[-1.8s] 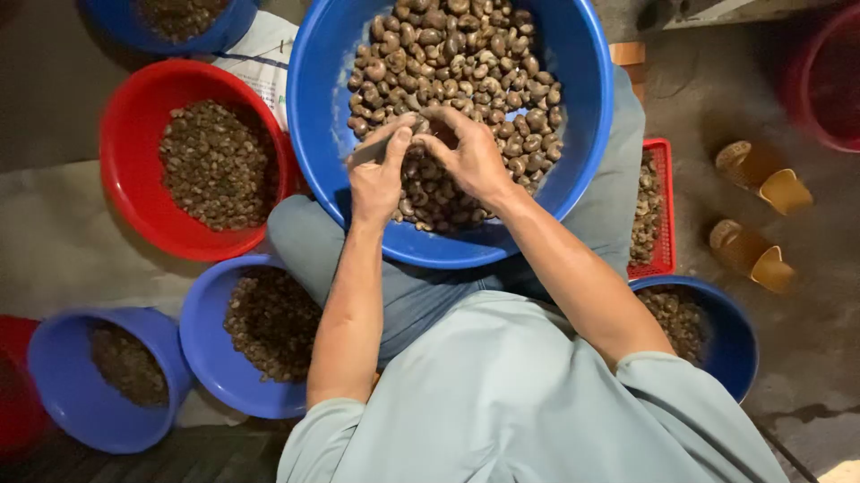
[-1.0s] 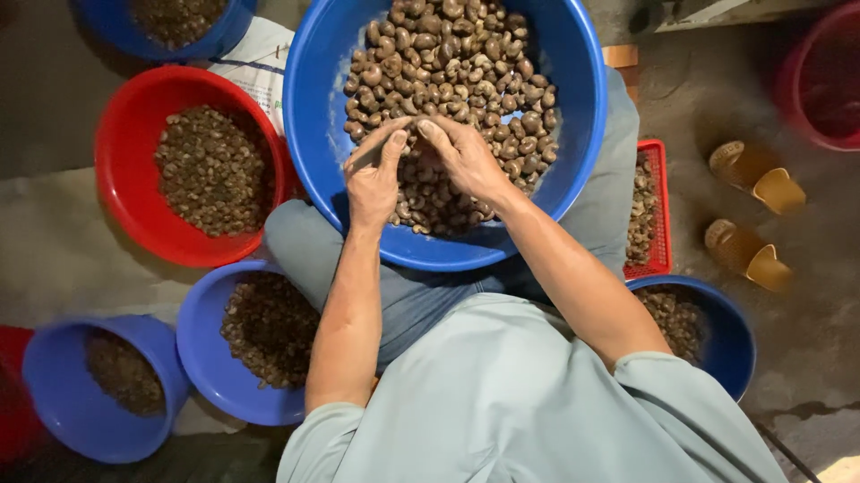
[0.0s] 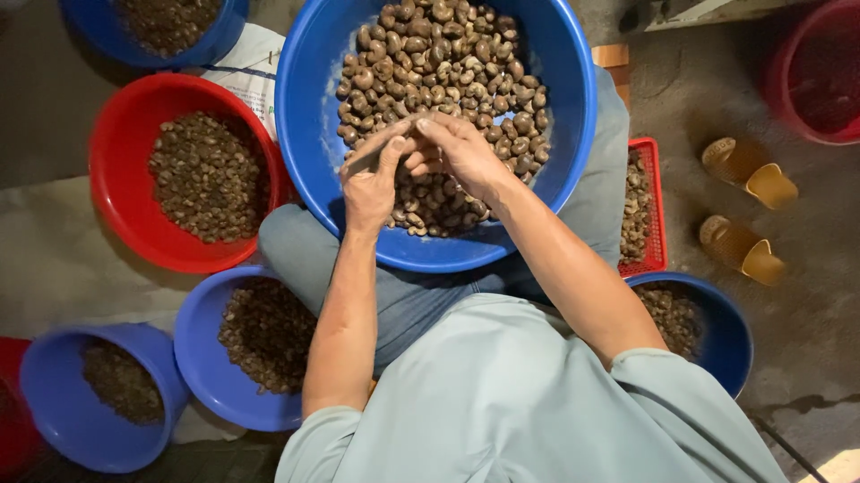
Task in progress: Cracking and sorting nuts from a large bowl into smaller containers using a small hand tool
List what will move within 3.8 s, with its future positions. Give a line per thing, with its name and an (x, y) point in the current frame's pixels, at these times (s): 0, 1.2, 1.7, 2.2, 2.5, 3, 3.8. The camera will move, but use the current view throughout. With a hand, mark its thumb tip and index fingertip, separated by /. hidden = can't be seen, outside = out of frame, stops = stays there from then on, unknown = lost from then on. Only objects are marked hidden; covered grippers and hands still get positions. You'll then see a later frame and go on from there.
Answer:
right hand: (418, 123)/(404, 120) (691, 248)/(710, 238) (451, 68)/(439, 33) (467, 109)/(457, 100) (444, 114)/(444, 102) (421, 142)/(418, 118) (424, 146)/(421, 111)

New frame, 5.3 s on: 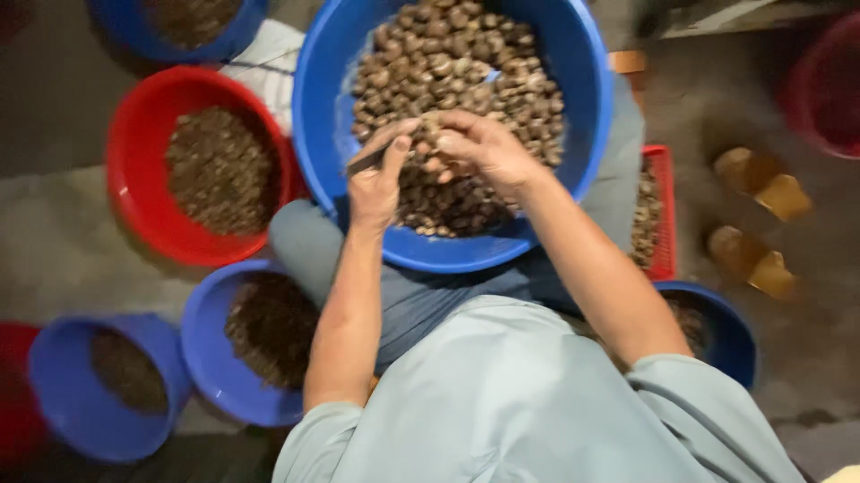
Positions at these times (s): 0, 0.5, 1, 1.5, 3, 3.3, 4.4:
small metal knife: (372, 157) (400, 164) (399, 164) (408, 163) (403, 161) (383, 163) (395, 160)
brown cashew nut: (427, 131) (439, 135) (446, 134) (443, 137) hidden hidden hidden
left hand: (406, 138)/(411, 127) (433, 146)/(433, 136) (432, 144)/(431, 136) (441, 142)/(437, 134) (432, 147)/(427, 137) (420, 145)/(423, 140) (424, 138)/(429, 129)
right hand: (440, 143)/(427, 123) (440, 149)/(429, 113) (442, 148)/(436, 120) (435, 152)/(432, 115) (707, 171)/(707, 163) (701, 292)/(706, 301) (464, 116)/(461, 110)

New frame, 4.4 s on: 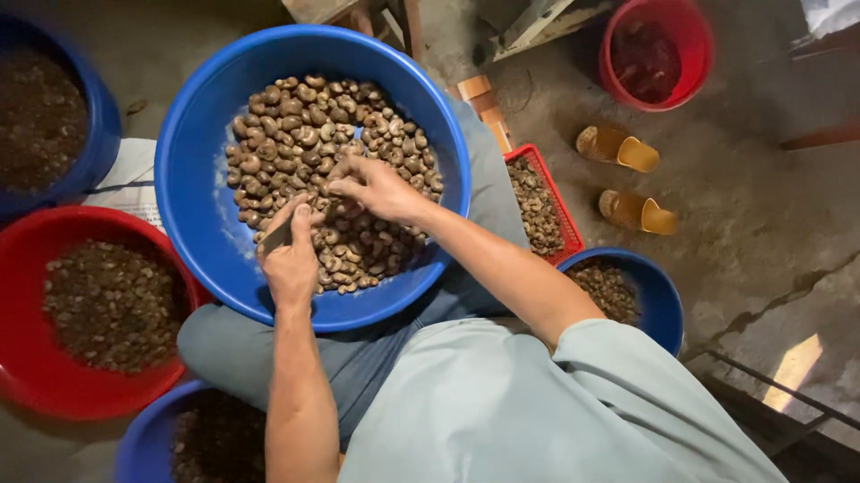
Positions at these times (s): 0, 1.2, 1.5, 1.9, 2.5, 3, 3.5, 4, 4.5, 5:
small metal knife: (279, 233) (269, 230) (268, 231) (270, 232) (271, 232) (270, 234) (272, 231) (270, 228) (264, 233) (251, 229)
brown cashew nut: (327, 192) (310, 196) (310, 198) (312, 202) (314, 199) (312, 196) (313, 204) (313, 202) (310, 204) (373, 164)
left hand: (300, 205)/(303, 195) (286, 205)/(294, 191) (291, 203)/(297, 190) (297, 203)/(300, 193) (298, 203)/(304, 193) (295, 204)/(301, 192) (300, 204)/(305, 194) (298, 204)/(301, 191) (292, 210)/(301, 195) (271, 205)/(283, 196)
right hand: (334, 173)/(331, 168) (318, 197)/(314, 185) (320, 200)/(314, 184) (316, 203)/(314, 184) (322, 197)/(318, 197) (321, 192)/(316, 199) (319, 204)/(311, 186) (316, 206)/(313, 184) (314, 211)/(319, 190) (367, 173)/(378, 155)

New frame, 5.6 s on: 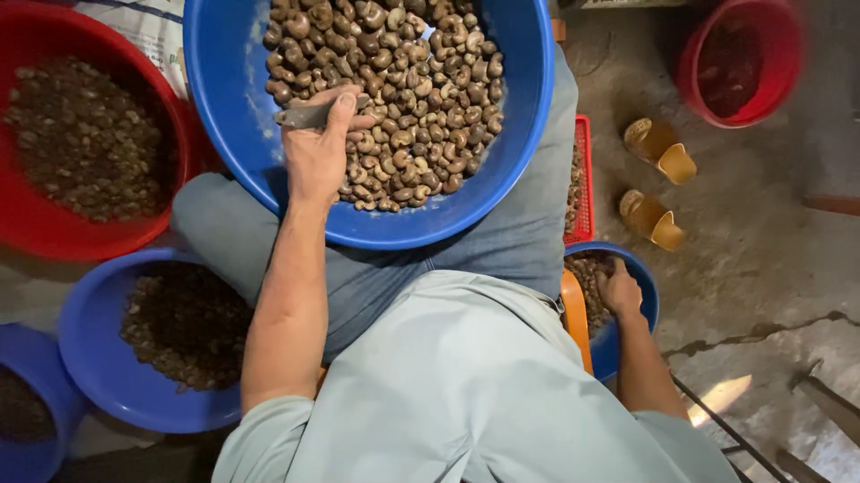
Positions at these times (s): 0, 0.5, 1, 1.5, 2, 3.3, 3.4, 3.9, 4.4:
right hand: (599, 273)/(612, 261) (477, 71)/(469, 67) (442, 96)/(443, 76) (376, 96)/(373, 64) (374, 105)/(371, 75) (379, 95)/(372, 73) (378, 97)/(373, 71) (370, 103)/(375, 79) (376, 96)/(376, 75)

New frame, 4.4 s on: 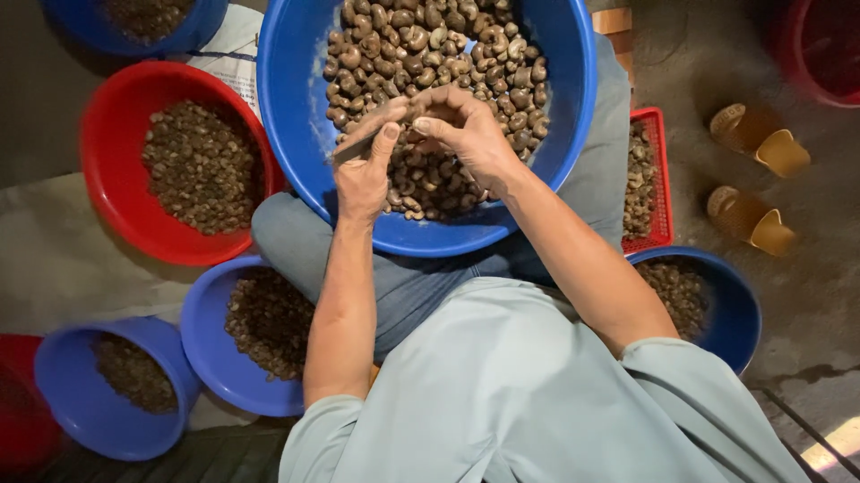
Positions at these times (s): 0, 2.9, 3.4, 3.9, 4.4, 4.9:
small metal knife: (361, 145) (385, 137) (387, 140) (385, 137) (380, 139) (367, 138)
left hand: (388, 122)/(399, 103) (413, 125)/(414, 120) (412, 125)/(414, 122) (405, 125)/(408, 118) (402, 125)/(407, 115) (392, 114)/(400, 102)

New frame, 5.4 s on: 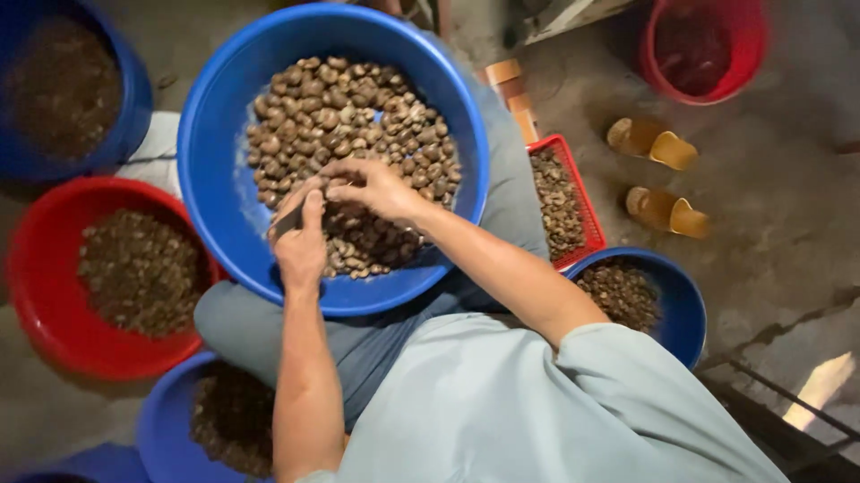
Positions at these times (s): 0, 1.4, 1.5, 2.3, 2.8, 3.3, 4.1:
left hand: (315, 191)/(316, 183) (312, 187)/(314, 178) (311, 188)/(314, 180) (299, 191)/(309, 185) stops
right hand: (329, 186)/(324, 164) (329, 170)/(322, 169) (328, 170)/(322, 169) (329, 180)/(324, 168) (566, 172)/(569, 182) (605, 229)/(616, 225) (348, 150)/(344, 134)

